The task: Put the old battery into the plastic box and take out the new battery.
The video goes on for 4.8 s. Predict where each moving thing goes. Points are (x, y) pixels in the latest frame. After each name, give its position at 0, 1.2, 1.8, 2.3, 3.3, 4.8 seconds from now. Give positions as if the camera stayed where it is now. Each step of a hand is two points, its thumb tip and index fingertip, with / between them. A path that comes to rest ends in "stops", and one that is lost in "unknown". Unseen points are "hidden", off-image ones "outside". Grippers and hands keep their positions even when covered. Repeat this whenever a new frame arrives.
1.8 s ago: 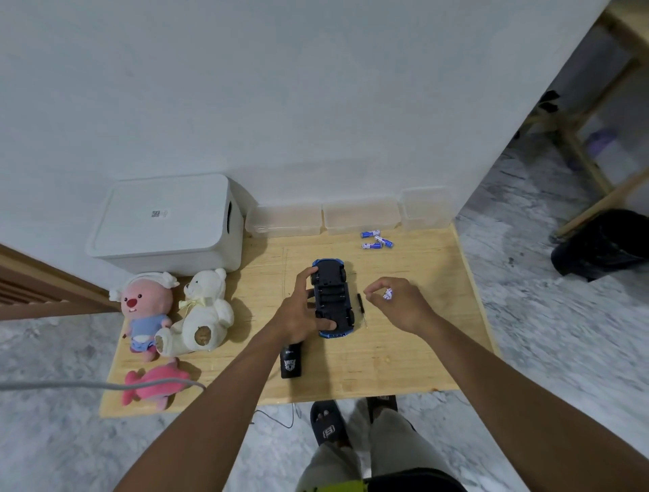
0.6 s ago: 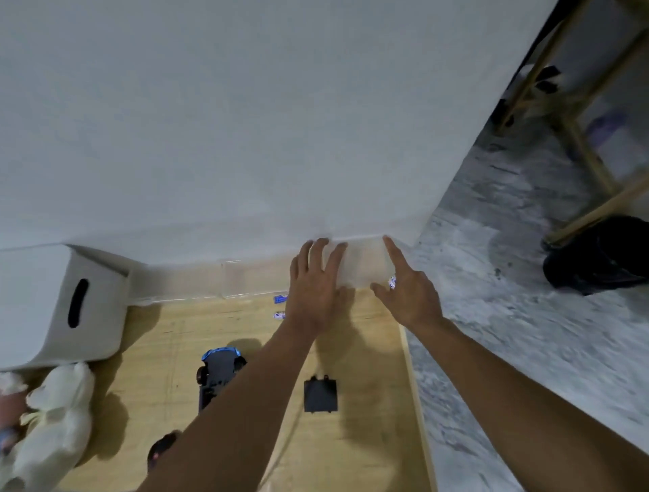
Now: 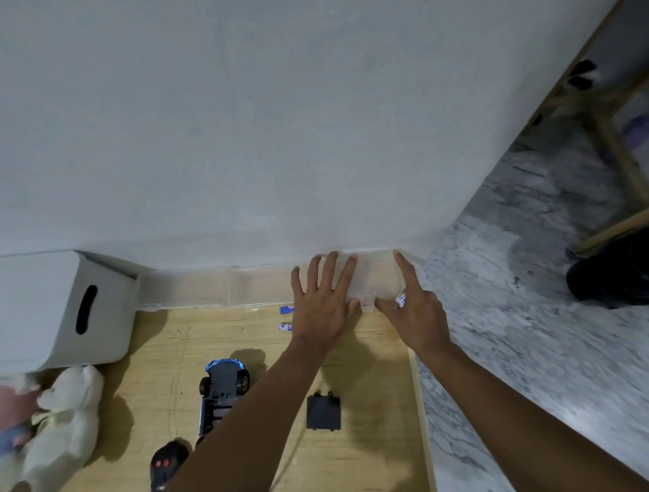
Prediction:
blue toy car: (222, 396) (222, 396) (222, 396) (222, 396) (222, 396) (210, 428)
bunch of old blue-and-white batteries: (401, 299) (398, 303) (396, 308) (416, 309) (363, 283) (363, 283)
small clear plastic box lid: (371, 273) (369, 264) (376, 257) (372, 248) (366, 262) (370, 275)
left hand: (353, 296)/(347, 256) (326, 266)/(331, 261) (334, 259)/(337, 250) (357, 298)/(329, 239) (356, 292)/(333, 251) (221, 443)/(206, 368)
right hand: (376, 298)/(401, 251) (372, 300)/(401, 262) (371, 303)/(393, 261) (392, 299)/(398, 276) (390, 273)/(390, 244) (294, 343)/(280, 320)

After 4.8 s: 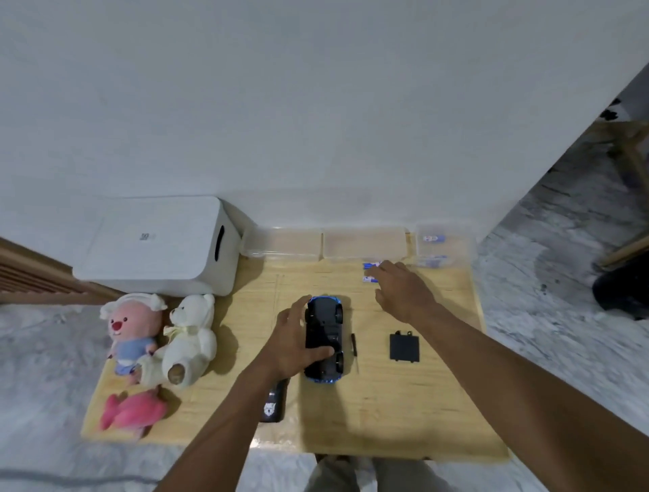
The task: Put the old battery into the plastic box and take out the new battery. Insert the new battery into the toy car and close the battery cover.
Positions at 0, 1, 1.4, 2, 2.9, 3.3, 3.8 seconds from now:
blue toy car: (324, 339) (320, 332) (319, 316) (317, 306) (312, 309) (323, 307) (327, 309)
blue-and-white AA battery: (370, 266) (370, 266) (370, 266) (370, 266) (368, 290) (334, 296) (332, 296)
blue-and-white AA battery: hidden (383, 271) (383, 283) hidden hidden (365, 300) (367, 309)
left hand: (330, 354)/(312, 299) (321, 350)/(313, 293) (320, 331)/(303, 275) (320, 320)/(301, 266) (315, 334)/(300, 270) (326, 335)/(314, 266) (332, 336)/(320, 269)
right hand: (382, 287)/(368, 269) (398, 287)/(394, 281) (400, 292)/(395, 274) (390, 285)/(385, 286) (368, 293)/(369, 291) (338, 298)/(337, 286) (337, 297)/(345, 295)

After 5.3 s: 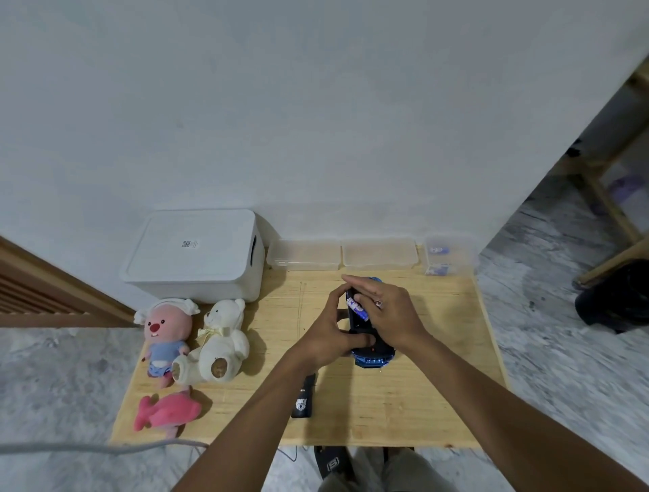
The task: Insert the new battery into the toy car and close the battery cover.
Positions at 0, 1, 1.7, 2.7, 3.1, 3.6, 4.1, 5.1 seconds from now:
blue toy car: (369, 324) (366, 319) (368, 322) (365, 322) (362, 318) (366, 321) (382, 330) (413, 324)
black battery cover: hidden hidden hidden hidden hidden hidden (424, 345) (414, 316)
blue-and-white AA battery: (357, 308) (361, 310) (360, 312) (362, 311) (359, 306) (366, 311) (379, 320) hidden
blue-and-white AA battery: hidden hidden hidden (362, 320) (358, 314) (366, 319) (381, 328) hidden
blue-and-white AA battery: hidden hidden hidden (383, 327) (373, 317) (366, 327) (382, 335) hidden
left hand: (373, 342)/(357, 285) (370, 343)/(353, 282) (368, 346)/(352, 285) (367, 349)/(348, 288) (366, 343)/(345, 285) (368, 348)/(351, 287) (384, 356)/(367, 297) (413, 353)/(400, 292)
right hand: (361, 295)/(346, 275) (355, 311)/(372, 313) (357, 317)/(365, 316) (371, 312)/(372, 300) (377, 311)/(388, 311) (376, 320)/(381, 326) (432, 353)/(426, 324) (416, 330)/(408, 300)

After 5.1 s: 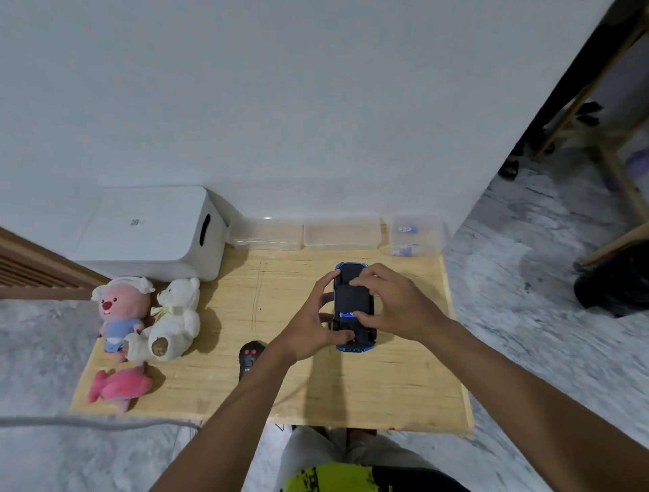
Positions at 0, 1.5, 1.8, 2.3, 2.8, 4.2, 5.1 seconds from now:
blue toy car: (354, 307) (307, 296) (289, 299) (282, 302) (294, 296) (301, 287) (298, 283)
black battery cover: (354, 299) (306, 294) (289, 297) (282, 300) (295, 293) (301, 284) (299, 279)
small black screwdriver: hidden (323, 333) (323, 333) (327, 324) (330, 260) (287, 242) (289, 237)
left hand: (351, 337)/(343, 274) (310, 322)/(292, 267) (289, 325)/(276, 269) (278, 327)/(271, 269) (289, 321)/(288, 262) (295, 310)/(293, 250) (293, 306)/(291, 247)
right hand: (356, 314)/(352, 283) (354, 278)/(349, 278) (345, 298)/(344, 292) (340, 328)/(341, 324) (349, 254)/(347, 242) (317, 246)/(316, 240) (316, 244)/(318, 239)

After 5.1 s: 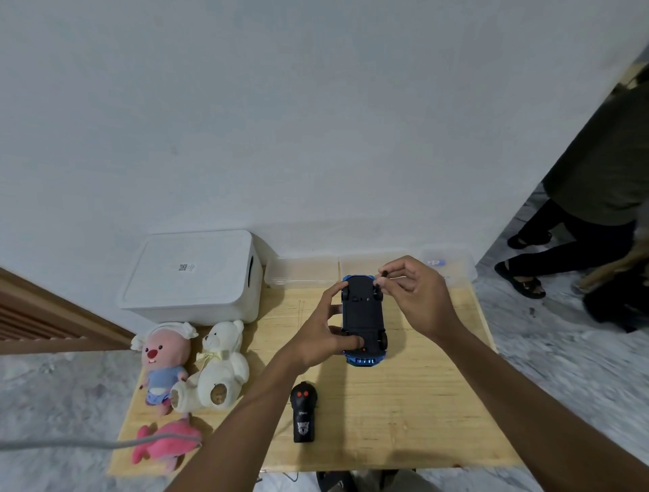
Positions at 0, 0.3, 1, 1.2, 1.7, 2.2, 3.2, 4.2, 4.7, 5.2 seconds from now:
blue toy car: (363, 320) (363, 320) (368, 320) (367, 318) (364, 326) (362, 339) (345, 348) (334, 343) (343, 340) (340, 336)
black battery cover: (363, 315) (363, 315) (369, 316) (368, 314) (363, 325) (360, 342) (340, 354) (328, 347) (338, 344) hidden
small black screwdriver: (382, 277) (383, 275) (384, 275) (385, 270) (368, 284) (366, 311) (336, 328) (326, 321) (346, 318) (366, 338)
left hand: (361, 343)/(352, 284) (361, 342)/(351, 283) (367, 342)/(357, 283) (367, 341)/(355, 281) (361, 352)/(349, 290) (358, 372)/(346, 305) (340, 384)/(323, 316) (329, 378)/(311, 311) (339, 376)/(321, 308) (323, 350)/(304, 301)
right hand: (381, 281)/(382, 276) (381, 280)/(384, 276) (380, 275)/(378, 273) (380, 271)/(380, 263) (374, 284)/(365, 270) (379, 297)/(366, 283) (352, 307)/(342, 299) (332, 300)/(341, 297) (348, 301)/(357, 299) (335, 343)/(338, 317)

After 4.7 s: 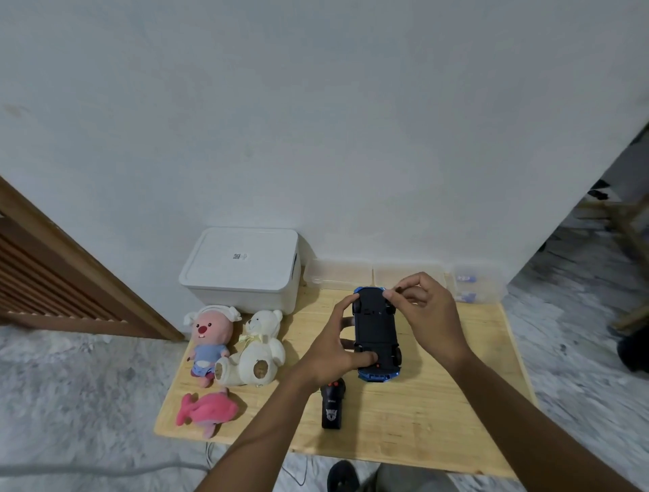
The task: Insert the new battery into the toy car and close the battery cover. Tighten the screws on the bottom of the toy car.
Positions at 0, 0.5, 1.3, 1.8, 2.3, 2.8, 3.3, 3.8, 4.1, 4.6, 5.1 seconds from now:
blue toy car: (376, 334) (373, 330) (393, 349) (405, 371) stops
small black screwdriver: (396, 292) (409, 313) (430, 346) (433, 365) (431, 364) hidden hidden hidden hidden (351, 267) (346, 269)
long clear plastic box lid: (339, 272) (339, 272) (339, 272) (339, 272) (339, 272) (339, 272) (341, 269) (338, 259) (339, 252) stops
left hand: (375, 358)/(363, 297) (362, 333)/(348, 289) (387, 335)/(381, 306) (410, 354)/(397, 330) (413, 354)/(397, 336) (346, 283)/(334, 268) (341, 278)/(321, 252) (343, 266)/(319, 242) (342, 267)/(321, 237) (339, 278)/(320, 236) (336, 278)/(321, 236)
right hand: (389, 290)/(397, 290) (374, 328)/(377, 306) (405, 338)/(407, 305) (419, 361)/(420, 334) (418, 363)/(419, 340) (400, 283)/(396, 270) (361, 282)/(352, 268) (354, 263)/(359, 255) (353, 250)/(358, 244) (350, 270)/(348, 267) (346, 271)/(344, 266)

